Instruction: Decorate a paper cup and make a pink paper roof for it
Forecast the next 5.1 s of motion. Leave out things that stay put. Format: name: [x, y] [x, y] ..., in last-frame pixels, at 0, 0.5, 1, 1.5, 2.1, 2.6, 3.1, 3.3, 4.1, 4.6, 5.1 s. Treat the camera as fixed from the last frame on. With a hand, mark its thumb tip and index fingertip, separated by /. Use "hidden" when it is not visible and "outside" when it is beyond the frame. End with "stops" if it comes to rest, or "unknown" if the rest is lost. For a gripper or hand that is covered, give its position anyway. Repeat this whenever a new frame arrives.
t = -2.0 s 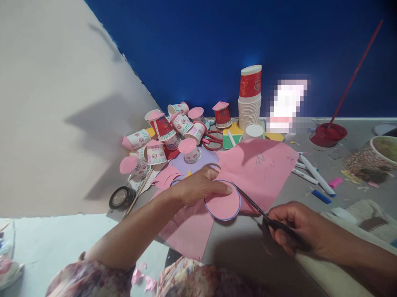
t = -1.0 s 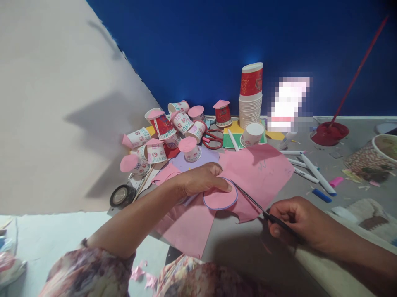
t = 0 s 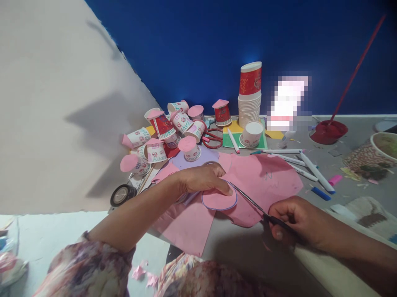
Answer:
black-handled scissors: [265, 215] [266, 216] [267, 216] [266, 211] [266, 210] [267, 211] [266, 212] [266, 211] [268, 197] [264, 203] [263, 205]
pink paper circle: [220, 196] [220, 198] [221, 198] [222, 191] [226, 191] [225, 191] [225, 195] [224, 196] [229, 189] [225, 191] [226, 195]
pink paper sheet with scribbles: [261, 185] [261, 189] [258, 189] [257, 185] [260, 185] [260, 186] [262, 192] [261, 192] [251, 215] stops
left hand: [236, 197]/[213, 186] [238, 202]/[215, 191] [240, 201]/[216, 190] [236, 181]/[221, 189] [239, 182]/[223, 190] [240, 184]/[223, 191] [239, 189]/[226, 193] [237, 192]/[225, 195] [244, 181]/[235, 182] [239, 182]/[234, 186] [239, 186]/[232, 191]
right hand: [262, 235]/[278, 240] [262, 237]/[280, 240] [262, 231]/[277, 241] [265, 227]/[277, 235] [269, 224]/[274, 235] [269, 226]/[275, 236] [264, 229]/[277, 237] [262, 228]/[278, 235] [267, 211]/[274, 219] [262, 220]/[271, 225] [260, 222]/[272, 228]

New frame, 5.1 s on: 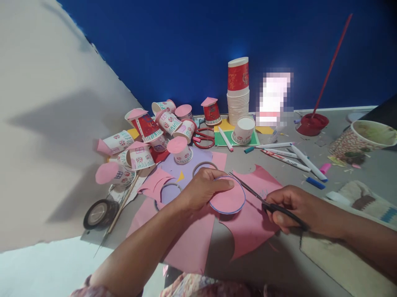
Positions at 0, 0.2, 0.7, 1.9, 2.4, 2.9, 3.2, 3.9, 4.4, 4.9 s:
black-handled scissors: [265, 203] [266, 204] [265, 204] [266, 209] [265, 210] [265, 211] [265, 211] [265, 211] [265, 181] [285, 165]
pink paper circle: [226, 196] [227, 196] [227, 197] [226, 206] [225, 206] [225, 207] [225, 207] [225, 208] [245, 208] [258, 187]
left hand: [239, 185]/[232, 192] [239, 186]/[232, 193] [238, 186]/[232, 192] [239, 198]/[225, 201] [238, 198]/[223, 201] [239, 199]/[224, 202] [239, 199]/[226, 203] [239, 200]/[228, 204] [258, 195]/[249, 200] [255, 187]/[246, 194]
right hand: [267, 222]/[278, 227] [266, 222]/[277, 226] [265, 219]/[277, 227] [264, 230]/[281, 231] [264, 232]/[281, 232] [264, 231]/[280, 233] [264, 234]/[281, 233] [265, 231]/[281, 233] [256, 214]/[253, 195] [264, 185]/[270, 179]

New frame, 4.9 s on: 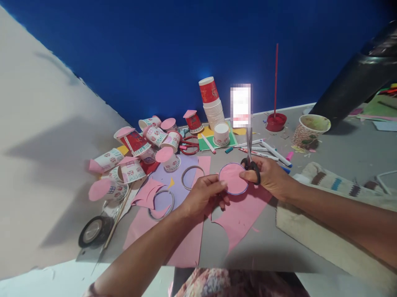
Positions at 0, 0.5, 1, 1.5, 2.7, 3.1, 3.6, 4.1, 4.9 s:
black-handled scissors: [249, 158] [240, 165] [255, 154] [253, 157] [248, 162] [247, 172] [235, 161] stops
pink paper circle: [234, 179] [226, 178] [237, 171] [237, 176] hidden [218, 167] [231, 183] [237, 185] [236, 180]
pink paper sheet with scribbles: [242, 210] [242, 210] [242, 210] [242, 210] hidden [232, 220] stops
left hand: [229, 178]/[227, 187] [222, 175]/[215, 180] [212, 167]/[223, 180] [217, 171]/[223, 178] unknown
right hand: [237, 176]/[244, 171] [232, 187]/[239, 182] [239, 170]/[252, 171] [240, 174]/[251, 174] [249, 172]/[254, 165] [251, 179]/[259, 177] [246, 185]/[234, 173] [246, 179]/[240, 182] [246, 180]/[238, 175]

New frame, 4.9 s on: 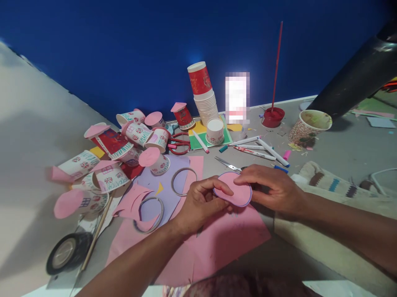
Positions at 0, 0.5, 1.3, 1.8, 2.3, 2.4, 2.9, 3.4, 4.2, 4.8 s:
pink paper circle: [233, 189] [232, 184] [234, 193] [234, 192] [234, 194] [234, 194] [237, 193] [237, 196] [237, 201] [236, 197]
left hand: [238, 202]/[232, 197] [240, 200]/[233, 196] [242, 195]/[228, 192] [242, 197]/[227, 181] [243, 198]/[230, 188] [244, 198]/[231, 190] [245, 203]/[238, 195] [252, 208]/[239, 208] [249, 217]/[242, 215] [250, 205]/[241, 210]
right hand: [243, 188]/[234, 184] [244, 187]/[246, 192] [237, 194]/[236, 182] [237, 195]/[235, 189] [234, 200]/[249, 206] [233, 201]/[251, 208] [237, 198]/[253, 206] [235, 204]/[247, 209] [236, 209]/[252, 212] [237, 204]/[254, 209]

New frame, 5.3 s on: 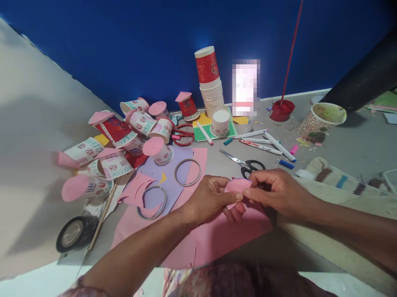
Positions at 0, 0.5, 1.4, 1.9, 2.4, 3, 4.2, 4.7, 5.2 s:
pink paper circle: [238, 188] [238, 189] [239, 194] [240, 194] [239, 188] [247, 188] [239, 182] [239, 187] [223, 172]
left hand: [252, 198]/[244, 202] [258, 199]/[248, 204] [251, 205]/[246, 209] [254, 208]/[247, 212] [253, 199]/[243, 206] [259, 201]/[247, 207] [244, 188]/[238, 197] [240, 184]/[237, 187] [226, 173]/[223, 179]
right hand: [242, 192]/[257, 200] [243, 193]/[258, 203] [242, 200]/[250, 202] [243, 199]/[251, 204] [243, 195]/[251, 197] [244, 199]/[253, 194] [246, 178]/[249, 177] [251, 180]/[246, 186] [249, 172]/[247, 170]

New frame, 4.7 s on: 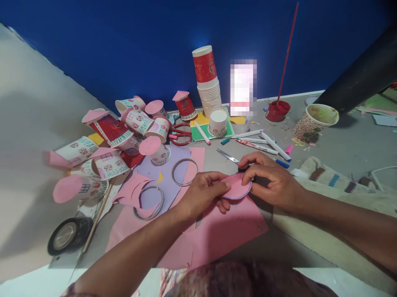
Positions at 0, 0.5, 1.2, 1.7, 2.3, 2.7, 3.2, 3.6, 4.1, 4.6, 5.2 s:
black-handled scissors: [236, 162] [243, 163] [241, 159] [240, 168] [240, 180] [238, 180] [238, 182] [239, 182] [238, 183] [237, 183] [238, 174]
pink paper circle: [236, 186] [220, 171] [199, 154] [200, 154] [208, 158] [207, 158] [206, 159] [206, 160] [207, 161] [207, 162] [201, 157]
left hand: [238, 183]/[234, 186] [223, 173]/[221, 179] [199, 156]/[196, 163] [201, 157]/[199, 161] [207, 160]/[207, 167] [206, 160]/[207, 166] [205, 160]/[206, 170] [205, 161]/[204, 169] [205, 163]/[205, 173] [206, 162]/[207, 170] [201, 156]/[200, 165]
right hand: [248, 179]/[244, 185] [246, 171]/[244, 169] [244, 172]/[242, 170] unknown

